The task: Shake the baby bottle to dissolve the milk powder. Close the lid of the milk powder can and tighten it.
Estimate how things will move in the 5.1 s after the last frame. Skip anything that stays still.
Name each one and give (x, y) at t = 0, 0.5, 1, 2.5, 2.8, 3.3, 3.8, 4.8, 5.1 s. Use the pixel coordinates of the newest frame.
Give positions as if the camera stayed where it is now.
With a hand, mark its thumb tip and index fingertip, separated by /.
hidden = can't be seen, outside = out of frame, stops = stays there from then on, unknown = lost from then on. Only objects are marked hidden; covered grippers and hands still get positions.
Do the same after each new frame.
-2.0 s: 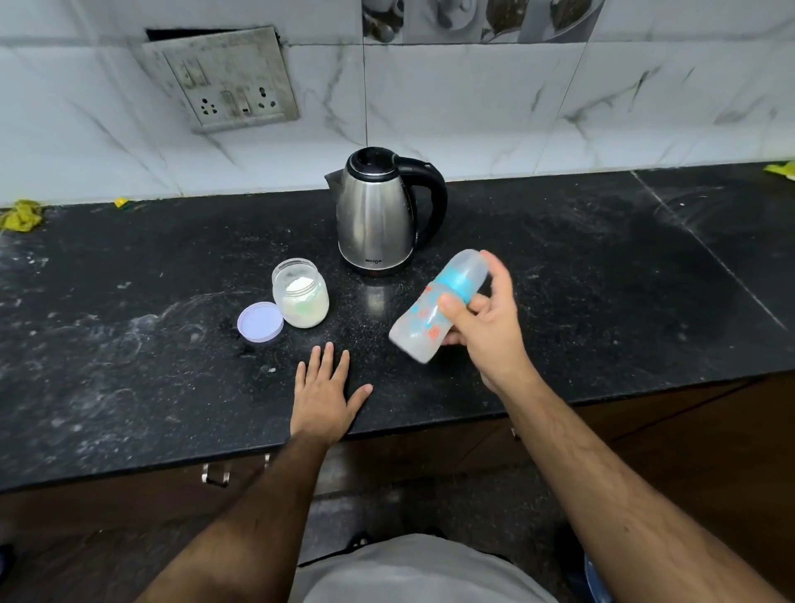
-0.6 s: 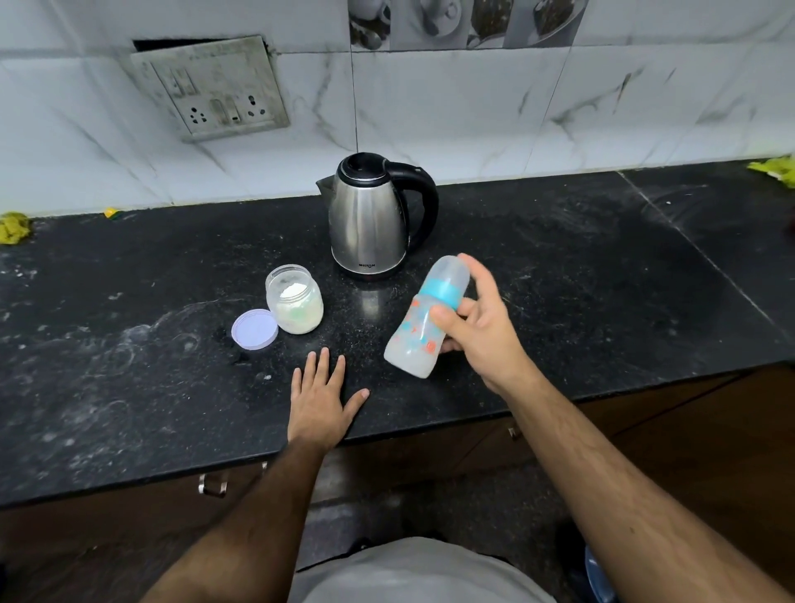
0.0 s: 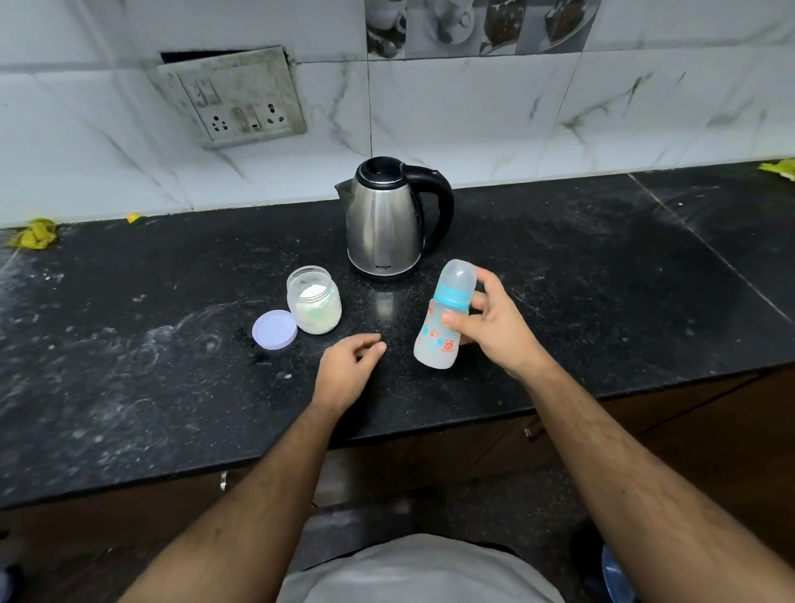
baby bottle with blue collar: (445, 315) (439, 302) (433, 277) (429, 268) stops
clear milk powder jar: (314, 301) (314, 301) (314, 301) (314, 301) (314, 301) (314, 301) (311, 297) (332, 301) (330, 296)
lavender jar lid: (275, 329) (275, 329) (275, 329) (275, 329) (275, 329) (276, 327) (273, 317) (315, 259) (315, 256)
left hand: (381, 346)/(378, 338) (423, 316)/(426, 298) (427, 291)/(428, 272) (380, 333)/(378, 322) (316, 348)/(315, 339) (286, 346)/(262, 306) (284, 328)/(260, 294) (321, 266)/(304, 245) (320, 263)/(305, 242)
right hand: (443, 319)/(459, 273) (439, 309)/(440, 276) (444, 295)/(433, 266) (414, 315)/(415, 306) (368, 321)/(369, 308) (322, 334)/(342, 280) (301, 323)/(316, 284) (321, 318)/(334, 277) (318, 309)/(335, 274)

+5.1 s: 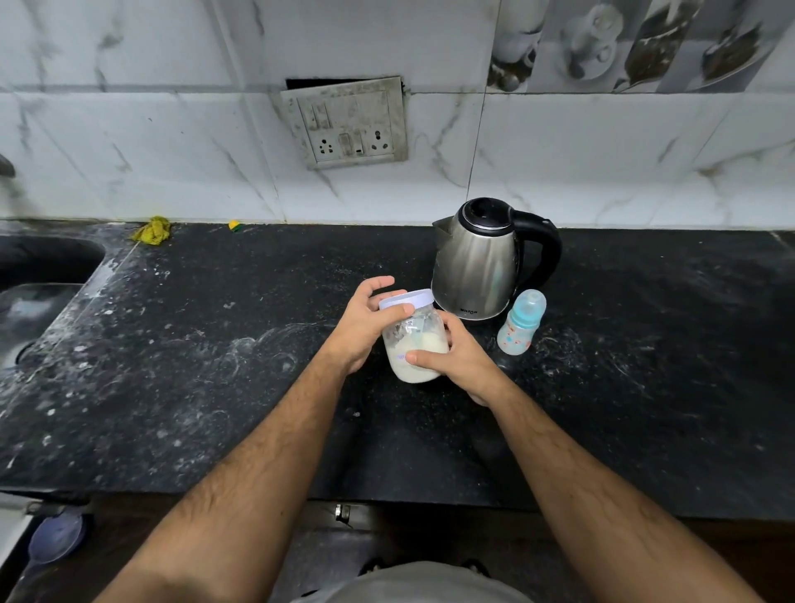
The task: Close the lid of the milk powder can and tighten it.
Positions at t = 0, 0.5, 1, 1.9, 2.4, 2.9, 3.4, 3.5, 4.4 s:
left hand: (413, 311)/(397, 282) (411, 309)/(396, 279) (414, 298)/(407, 280) (410, 300)/(420, 293) (408, 304)/(413, 291) (404, 307)/(410, 281) (432, 292)/(407, 272) (428, 301)/(410, 275) (431, 310)/(434, 285)
right hand: (404, 361)/(422, 318) (404, 354)/(426, 313) (412, 356)/(425, 318) (418, 352)/(413, 325) (406, 357)/(415, 321) (419, 352)/(411, 326) (411, 358)/(425, 315) (414, 359)/(423, 318) (403, 373)/(421, 322)

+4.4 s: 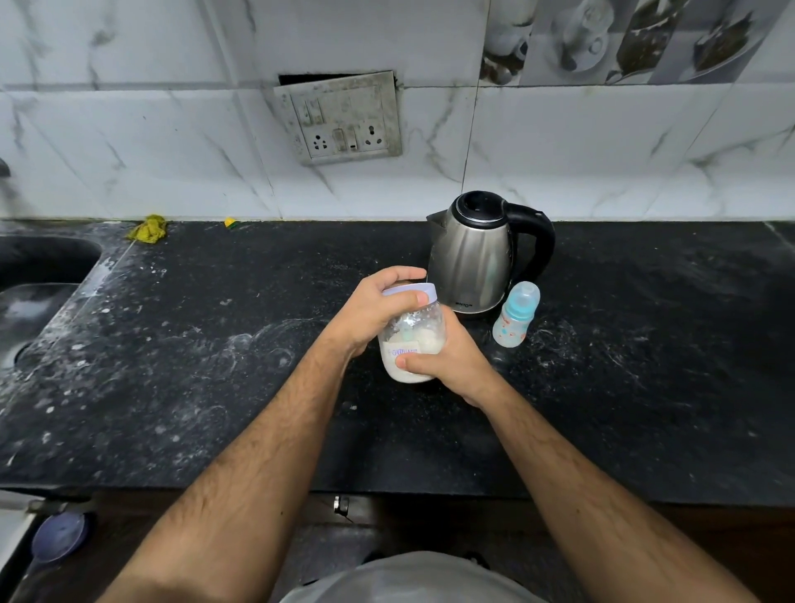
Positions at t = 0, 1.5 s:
clear milk powder jar: (412, 341) (438, 330)
lavender jar lid: (410, 293) (438, 301)
left hand: (424, 301)/(427, 278) (417, 317)/(424, 309)
right hand: (397, 365)/(415, 315) (448, 349)/(454, 310)

